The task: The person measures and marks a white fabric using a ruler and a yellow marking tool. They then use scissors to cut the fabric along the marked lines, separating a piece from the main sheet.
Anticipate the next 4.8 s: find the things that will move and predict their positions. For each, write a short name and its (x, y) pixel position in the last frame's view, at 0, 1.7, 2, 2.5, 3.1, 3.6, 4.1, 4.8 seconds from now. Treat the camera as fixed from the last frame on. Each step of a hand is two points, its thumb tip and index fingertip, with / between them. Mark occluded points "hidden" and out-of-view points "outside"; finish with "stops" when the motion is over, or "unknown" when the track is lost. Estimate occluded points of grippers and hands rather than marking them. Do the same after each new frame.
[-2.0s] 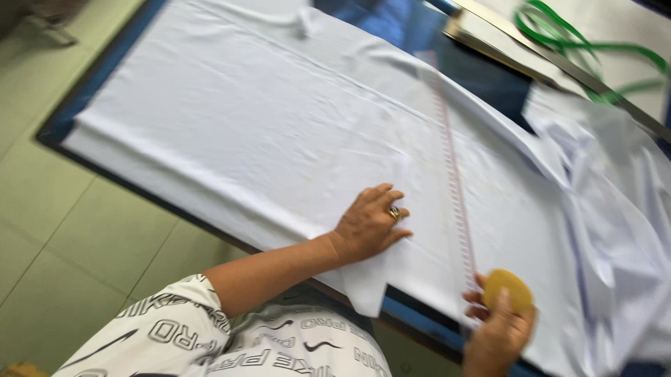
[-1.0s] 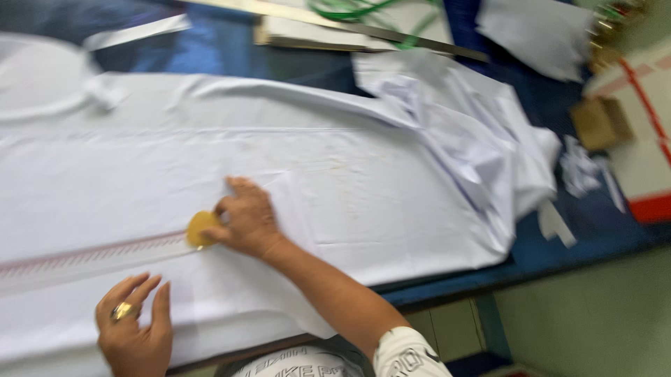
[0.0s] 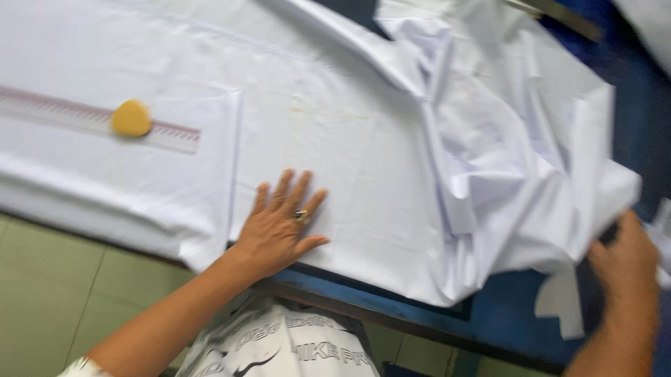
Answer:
large scissors with teal handles: hidden (281, 349) (277, 329) (299, 337) (293, 309) (291, 305) (289, 267) (294, 235)
large white fabric sheet: (346, 147) (322, 176) (322, 174) (319, 168) (321, 165) (323, 159) (320, 147) (318, 132)
left hand: (326, 242)/(325, 191) (254, 253)/(253, 244) (246, 242)/(248, 250) (248, 243)/(249, 250) (246, 244)/(248, 251) (246, 242)/(245, 249) (241, 244)/(235, 248) (239, 240)/(236, 244)
right hand: (580, 232)/(608, 211) outside outside/(263, 365) outside (240, 376)/(275, 350) (251, 376)/(268, 354) (247, 324)/(270, 308) (256, 293)/(274, 279)

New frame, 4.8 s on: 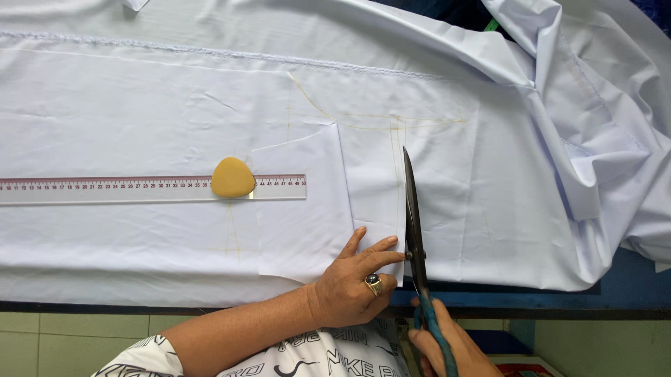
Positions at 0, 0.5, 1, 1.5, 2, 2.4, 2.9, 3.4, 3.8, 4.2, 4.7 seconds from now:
large scissors with teal handles: (417, 257) (416, 250) (410, 241) (488, 192) (467, 138) (467, 144) (451, 147) (436, 147) (424, 157) (407, 172) (383, 178)
large white fabric sheet: (398, 141) (387, 143) (381, 144) (381, 125) (371, 115) (369, 112) (365, 115) (358, 116) (355, 113) (352, 111) (352, 101)
left hand: (389, 282)/(388, 287) (385, 286)/(384, 289) (379, 292)/(377, 295) (406, 215)/(387, 172) (421, 213)/(389, 160) (423, 213)/(391, 160) (347, 143)/(321, 154) (315, 149)/(297, 128) (308, 153)/(308, 131) (308, 149)/(302, 129) (316, 147)/(305, 120)
right hand: (410, 327)/(407, 304) (415, 327)/(406, 309) (394, 313)/(386, 290) (547, 233)/(515, 228) (546, 150)/(510, 139) (559, 145)/(522, 147) (535, 158)/(508, 155) (518, 170)/(490, 166) (506, 191)/(475, 186) (470, 224)/(465, 225) (436, 242)/(410, 237)

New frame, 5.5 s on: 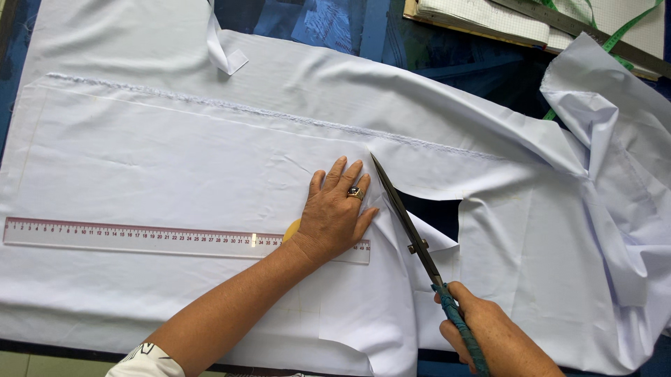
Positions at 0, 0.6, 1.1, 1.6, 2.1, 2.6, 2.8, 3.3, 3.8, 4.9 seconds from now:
large scissors with teal handles: (418, 246) (406, 238) (449, 204) (444, 165) (402, 158) (370, 153) (374, 147) (328, 141) (275, 132) (183, 120)
large white fabric sheet: (419, 168) (403, 158) (374, 127) (324, 125) (285, 120) (261, 120) (249, 114) (234, 117) (215, 111) (184, 103)
left hand: (376, 210)/(365, 178) (375, 208)/(366, 173) (341, 186)/(337, 168) (322, 192)/(317, 171) (319, 192)/(305, 162) (274, 177)/(241, 143) (272, 176)/(236, 141) (266, 177)/(228, 144) (178, 149)/(137, 125) (107, 125)/(62, 108)
right hand: (456, 327)/(431, 302) (435, 316)/(417, 300) (507, 259)/(477, 241) (523, 185)/(484, 167) (473, 187)/(440, 164) (432, 188)/(401, 161) (438, 174)/(420, 159) (389, 169)/(377, 162) (333, 161)/(327, 154) (246, 150)/(249, 146)

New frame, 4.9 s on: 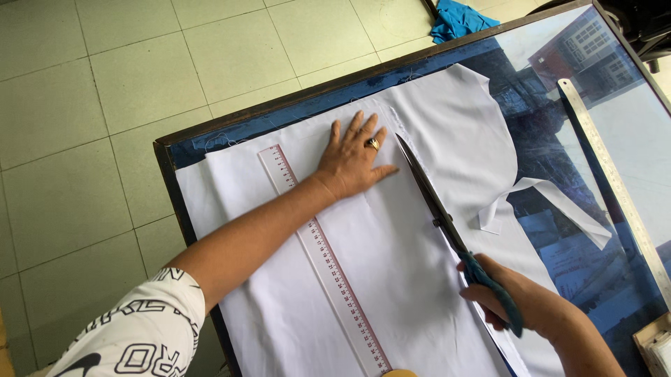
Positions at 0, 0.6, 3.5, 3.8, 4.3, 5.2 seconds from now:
large scissors with teal handles: (443, 221) (426, 185) (127, 255) (150, 228) (163, 219) (192, 187)
large white fabric sheet: (451, 209) (439, 189) (289, 221) (294, 228) (299, 214) (310, 209)
left hand: (398, 168)/(384, 129) (396, 162)/(383, 119) (213, 138)/(220, 139) (228, 143)/(222, 146) (228, 142)/(220, 144) (224, 134)/(217, 136)
right hand: (463, 291)/(460, 285) (439, 250)/(441, 246) (71, 249)/(81, 254) (59, 222)/(109, 235) (74, 213)/(117, 222) (106, 186)/(135, 189)

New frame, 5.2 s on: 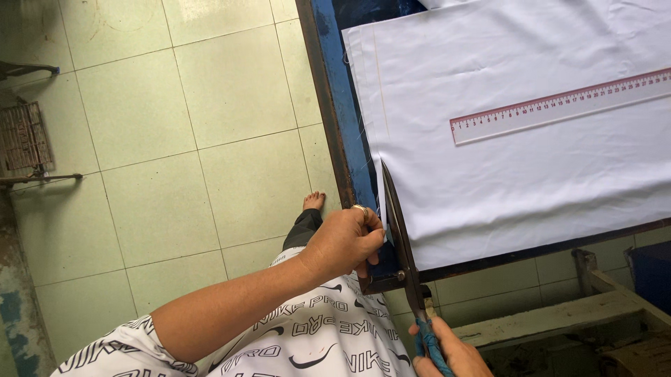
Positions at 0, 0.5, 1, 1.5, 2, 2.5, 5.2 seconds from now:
large scissors with teal handles: (409, 275) (396, 235) (389, 198) (394, 199) (382, 156) (382, 161) (648, 286)
large white fabric sheet: (519, 147) (512, 144) (511, 141) (519, 88) (527, 59) (526, 53) hidden
left hand: (379, 234)/(380, 243) (372, 238)/(374, 243) (369, 239)/(372, 246) (352, 102)/(361, 85) (357, 81)/(359, 78) (355, 82)/(359, 81) unknown
right hand: (417, 357)/(409, 331) (402, 315)/(390, 297) (395, 280)/(383, 259) (403, 278)/(388, 264) (382, 232)/(373, 219) (388, 234)/(375, 225) (658, 331)/(627, 327)

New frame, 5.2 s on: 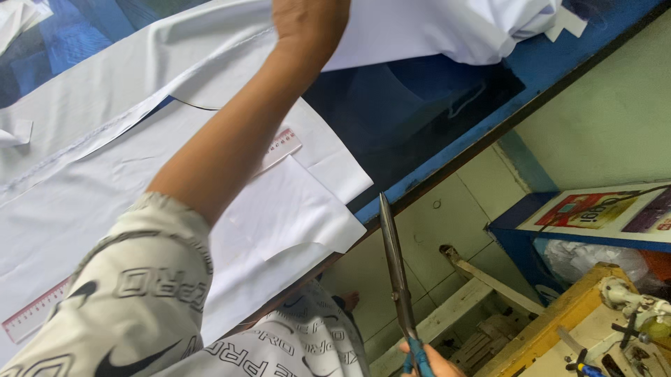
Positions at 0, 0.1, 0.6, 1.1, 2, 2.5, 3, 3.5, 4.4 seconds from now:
yellow tailor's chalk: hidden hidden (241, 148) (241, 148) (241, 148) (232, 144) (232, 137) (214, 82) outside
large scissors with teal handles: (403, 296) (403, 293) (393, 266) (388, 286) (577, 17) hidden hidden hidden hidden
large white fabric sheet: hidden (332, 22) (332, 22) (332, 22) (332, 22) (332, 22) (332, 22) (332, 22) (254, 32)
right hand: (413, 341)/(396, 345) (424, 337)/(406, 345) (400, 332)/(395, 311) (389, 346)/(383, 339) (561, 61)/(583, 52) unknown

